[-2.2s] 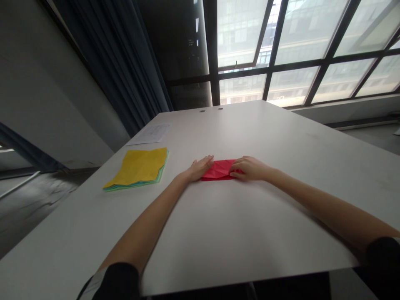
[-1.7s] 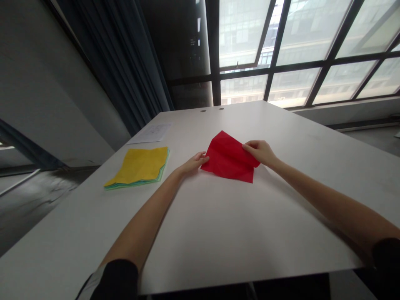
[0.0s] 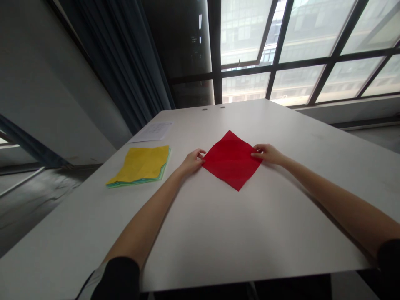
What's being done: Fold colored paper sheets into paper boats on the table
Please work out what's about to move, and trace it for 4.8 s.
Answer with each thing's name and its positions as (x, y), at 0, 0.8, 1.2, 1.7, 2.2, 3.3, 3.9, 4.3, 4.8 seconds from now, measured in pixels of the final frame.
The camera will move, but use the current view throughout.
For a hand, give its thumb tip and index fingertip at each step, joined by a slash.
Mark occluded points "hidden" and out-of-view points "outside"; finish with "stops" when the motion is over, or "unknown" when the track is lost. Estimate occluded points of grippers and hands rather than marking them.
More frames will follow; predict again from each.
red paper sheet: (232, 160) (231, 169) (233, 170) (232, 169) (230, 170) (233, 170) (235, 169) (232, 171) (231, 163)
left hand: (204, 161)/(206, 155) (200, 162)/(206, 163) (221, 168)/(222, 164) (232, 179)/(220, 159) (225, 180)/(213, 159) (218, 174)/(210, 154) (216, 174)/(213, 157) (212, 171)/(212, 156) (213, 164)/(212, 157)
right hand: (252, 155)/(251, 155) (259, 157)/(250, 161) (240, 167)/(234, 163) (236, 180)/(230, 160) (244, 184)/(232, 160) (241, 160)/(240, 161) (248, 148)/(248, 147) (249, 157)/(248, 150) (250, 153)/(251, 154)

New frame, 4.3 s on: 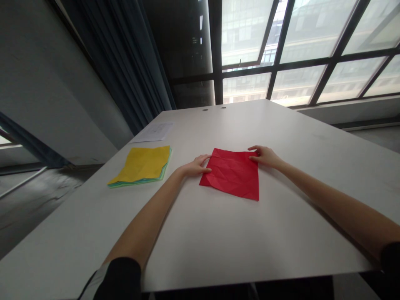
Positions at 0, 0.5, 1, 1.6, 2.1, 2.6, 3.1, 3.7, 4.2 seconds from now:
red paper sheet: (233, 172) (232, 164) (229, 160) (230, 168) (232, 169) (230, 169) (228, 169) (232, 166) (233, 158)
left hand: (212, 171)/(213, 156) (214, 165)/(213, 158) (206, 162)/(207, 159) (198, 161)/(205, 162) (222, 165)/(223, 162) (228, 173)/(217, 159) (221, 174)/(209, 159) (219, 168)/(209, 153) (216, 151)/(204, 140)
right hand: (250, 157)/(249, 151) (251, 153)/(252, 155) (253, 157)/(254, 158) (259, 155)/(252, 156) (242, 161)/(238, 160) (238, 171)/(237, 157) (245, 176)/(236, 157) (245, 154)/(242, 156) (252, 143)/(249, 147)

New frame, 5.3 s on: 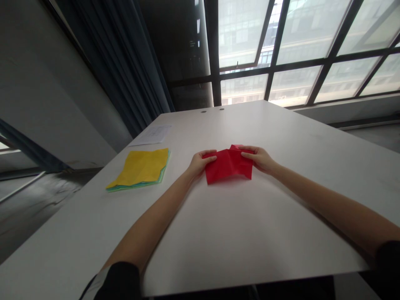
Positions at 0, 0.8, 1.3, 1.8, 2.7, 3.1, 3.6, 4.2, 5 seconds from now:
red paper sheet: (229, 164) (230, 163) (228, 163) (225, 158) (232, 155) (230, 157) (229, 161) (230, 162) (225, 157)
left hand: (218, 158)/(216, 152) (217, 156)/(216, 152) (218, 155)/(217, 152) (213, 158)/(213, 150) (205, 147)/(206, 144) (217, 162)/(217, 154) (213, 156)/(212, 150) (218, 155)/(216, 154) (218, 151)/(214, 154)

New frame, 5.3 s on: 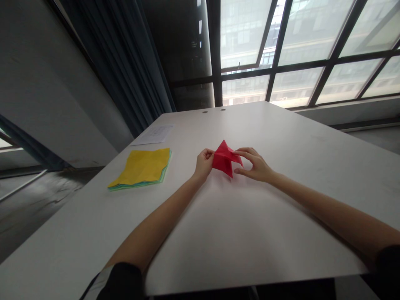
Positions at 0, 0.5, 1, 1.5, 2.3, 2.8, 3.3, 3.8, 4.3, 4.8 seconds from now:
red paper sheet: (225, 158) (227, 160) (226, 159) (226, 159) (235, 165) (225, 155) (231, 154) (231, 156) (232, 159) (233, 160)
left hand: (219, 152)/(215, 155) (220, 153)/(217, 157) (217, 153)/(214, 156) (218, 153)/(215, 156) (229, 164)/(231, 166) (210, 154)/(214, 151) (217, 159)/(216, 143) (215, 162)/(218, 143) (218, 161)/(222, 152) (221, 161)/(224, 154)
right hand: (236, 170)/(233, 154) (246, 159)/(237, 154) (245, 158)/(236, 157) (242, 162)/(234, 157) (241, 153)/(239, 154) (241, 152)/(239, 149) (239, 156)/(238, 152) stops

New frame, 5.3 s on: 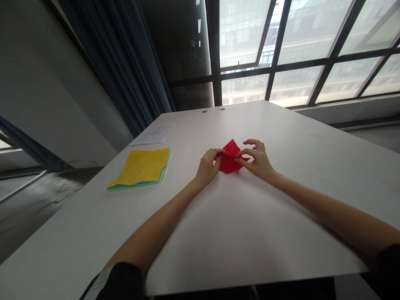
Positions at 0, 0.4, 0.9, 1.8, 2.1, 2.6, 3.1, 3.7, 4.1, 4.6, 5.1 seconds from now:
red paper sheet: (230, 157) (233, 169) (233, 175) (239, 173) (231, 169) (230, 169) (230, 168) stops
left hand: (219, 158)/(224, 153) (221, 160)/(227, 155) (227, 163)/(227, 159) (235, 180)/(238, 174) (229, 175)/(226, 165) (232, 175)/(228, 164) (222, 170)/(219, 161) (218, 168)/(217, 161) (215, 169)/(221, 167) (230, 174)/(226, 169) (220, 168)/(218, 162)
right hand: (238, 159)/(238, 157) (237, 161)/(236, 161) (236, 165)/(233, 158) (240, 163)/(238, 152) (240, 166)/(234, 165) (235, 172)/(230, 163) (240, 166)/(237, 159) (242, 164)/(238, 160) (246, 167)/(237, 169) (236, 172)/(232, 168) (236, 172)/(232, 168)

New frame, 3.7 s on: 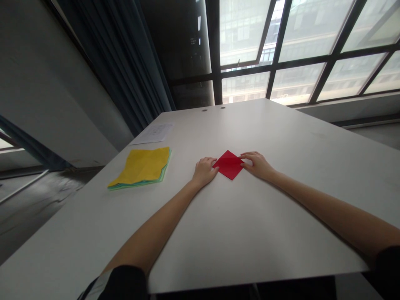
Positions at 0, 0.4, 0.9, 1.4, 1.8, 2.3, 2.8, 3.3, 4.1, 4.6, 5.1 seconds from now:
red paper sheet: (229, 165) (229, 165) (229, 165) (227, 165) (227, 165) (228, 165) (228, 165) (228, 164) (226, 168) (227, 163) (239, 147)
left hand: (217, 167)/(217, 160) (215, 168)/(221, 167) (230, 173)/(226, 168) (220, 167)/(218, 161) (218, 167)/(219, 164) (217, 167)/(221, 167) (226, 172)/(224, 168) (219, 165)/(218, 166) (219, 162)/(218, 163) (220, 155)/(217, 157) (214, 158)/(215, 157)
right hand: (242, 163)/(238, 159) (247, 166)/(237, 168) (236, 171)/(232, 167) (236, 171)/(232, 167) unknown

